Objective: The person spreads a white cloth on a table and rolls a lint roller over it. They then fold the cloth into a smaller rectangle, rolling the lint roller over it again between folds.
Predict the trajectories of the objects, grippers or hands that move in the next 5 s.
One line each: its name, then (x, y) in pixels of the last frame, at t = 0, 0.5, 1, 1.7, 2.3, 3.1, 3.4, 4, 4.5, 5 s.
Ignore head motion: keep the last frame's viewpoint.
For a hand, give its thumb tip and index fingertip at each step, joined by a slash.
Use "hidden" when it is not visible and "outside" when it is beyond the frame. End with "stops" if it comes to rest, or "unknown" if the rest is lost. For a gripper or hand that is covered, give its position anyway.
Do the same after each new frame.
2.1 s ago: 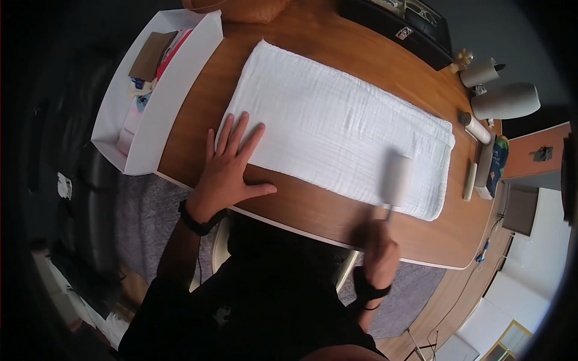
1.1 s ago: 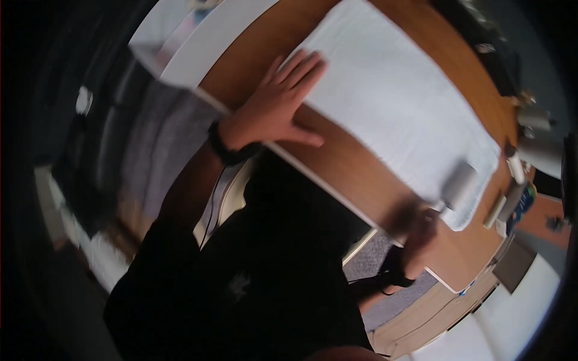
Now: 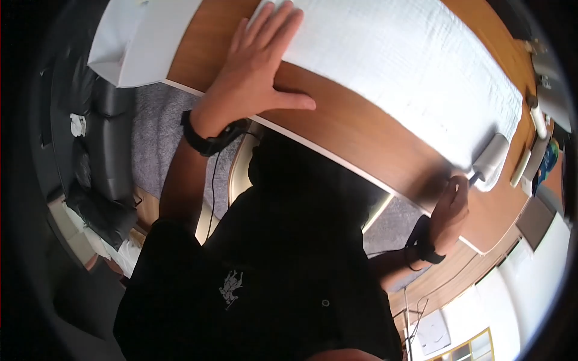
lint roller with gray handle: (491, 157) (356, 62) (507, 166) (486, 73) (520, 75) (551, 158) (499, 5) (554, 162) (523, 120) (546, 208)
right hand: (454, 184)/(453, 175) (336, 149)/(327, 126) (457, 191)/(456, 183) (386, 145)/(384, 126) (390, 108)/(401, 107) (481, 143)/(481, 157) (374, 44)/(397, 61) (488, 145)/(488, 158) (410, 140)/(411, 125) (462, 186)/(464, 191)

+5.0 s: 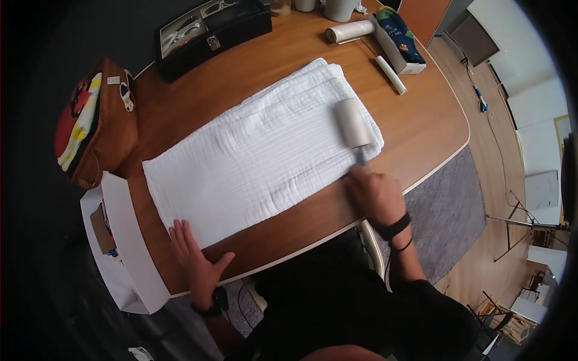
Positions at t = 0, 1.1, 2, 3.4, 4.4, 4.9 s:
lint roller with gray handle: (353, 124) (385, 110) (385, 110) (221, 179) (276, 117) (380, 93)
left hand: (234, 252)/(184, 221) (177, 256)/(177, 233) (182, 226)/(162, 200) (221, 237)/(186, 198) stops
right hand: (348, 180)/(357, 178) (380, 154)/(365, 135) (385, 128)/(394, 107) (275, 200)/(246, 176) (322, 154)/(306, 126) (394, 138)/(397, 116)

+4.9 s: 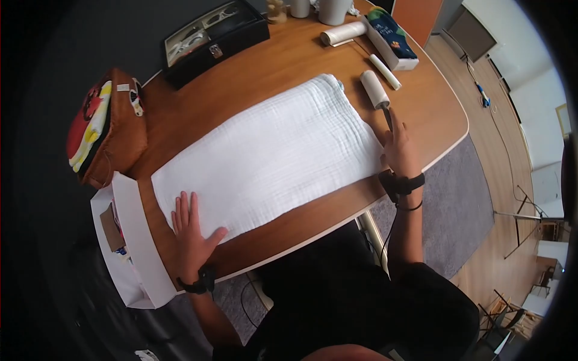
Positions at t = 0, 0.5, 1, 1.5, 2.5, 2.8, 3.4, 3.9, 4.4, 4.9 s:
white muslin cloth: (266, 158) (266, 158) (266, 158) (266, 158) (262, 160) (262, 162) (255, 166) (263, 191) (254, 168) (254, 167)
right hand: (389, 131)/(390, 109) (394, 119)/(393, 103) (375, 128)/(367, 109) (362, 151)/(357, 129) (374, 146)/(361, 138) (375, 146)/(362, 137) (363, 162)/(348, 147) (382, 179)/(380, 159) (343, 68)/(347, 42) (353, 192)/(325, 177)

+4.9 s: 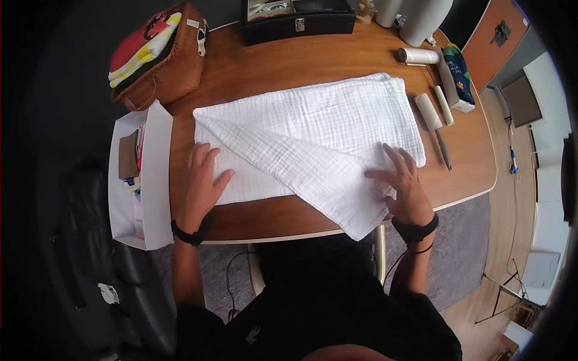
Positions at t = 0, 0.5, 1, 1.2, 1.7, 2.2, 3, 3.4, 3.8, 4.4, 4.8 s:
white muslin cloth: (307, 144) (306, 144) (300, 141) (301, 139) (306, 133) (319, 129) (345, 125) (333, 120) (325, 120) (313, 119) (308, 129)
left hand: (227, 169)/(218, 146) (230, 171)/(218, 144) (230, 172)/(219, 145) (228, 173)/(214, 148) (257, 159)/(241, 118) (257, 160)/(242, 118) (262, 141)/(252, 101) (367, 95)/(362, 81) (375, 86)/(367, 81) (388, 75)/(383, 71) (382, 121)/(392, 96)
right hand: (389, 200)/(371, 177) (354, 239)/(352, 216) (408, 119)/(410, 104) (405, 110)/(404, 93) (386, 111)/(392, 100) (398, 95)/(404, 86) (415, 114)/(417, 113) (403, 130)/(405, 114) (412, 120)/(415, 107) (404, 128)/(411, 119) (412, 132)/(418, 116)

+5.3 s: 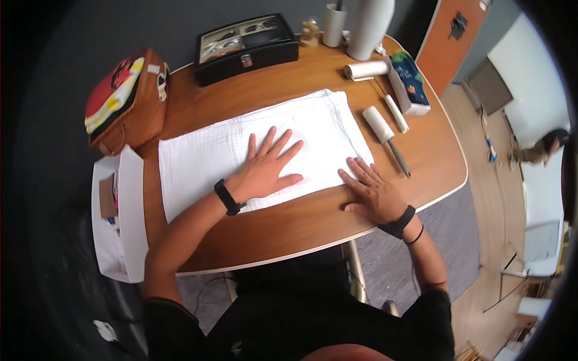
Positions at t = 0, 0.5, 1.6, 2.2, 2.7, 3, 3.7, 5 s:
lint roller with gray handle: (377, 125) (381, 125) (282, 174) (240, 157) (327, 104) (265, 128) (211, 207) (268, 169)
left hand: (298, 179)/(298, 144) (259, 166)/(252, 128) (214, 128)/(231, 120) (196, 117)/(214, 114) (200, 118)/(212, 115) (196, 118)/(210, 114) (167, 121)/(183, 112) (175, 120)/(189, 112)
right hand: (346, 210)/(341, 172) (396, 154)/(401, 151) (305, 205)/(312, 203) (265, 185)/(266, 174) (333, 138)/(338, 134) (287, 155)/(291, 149) (243, 235)/(243, 218) (299, 194)/(304, 183)

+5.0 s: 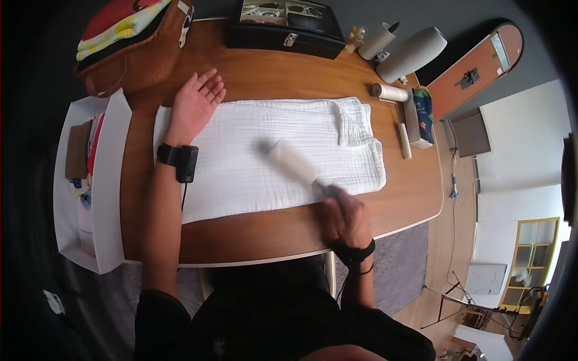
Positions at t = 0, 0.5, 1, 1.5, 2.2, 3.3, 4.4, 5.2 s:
lint roller with gray handle: (294, 163) (384, 134) (345, 154) (332, 150) (317, 174) (252, 210) (410, 160) (410, 160)
left hand: (197, 74)/(216, 71) (196, 74)/(215, 71) (197, 72)/(216, 70) (199, 77)/(217, 75) (199, 74)/(218, 73) (200, 75)/(217, 73) (198, 74)/(215, 72) (212, 229)/(201, 191)
right hand: (330, 199)/(332, 189) (401, 169)/(402, 165) (376, 180)/(371, 185) (364, 180)/(363, 174) (345, 209)/(346, 217) (290, 248)/(294, 243) (366, 190)/(386, 172) (347, 202)/(358, 165)

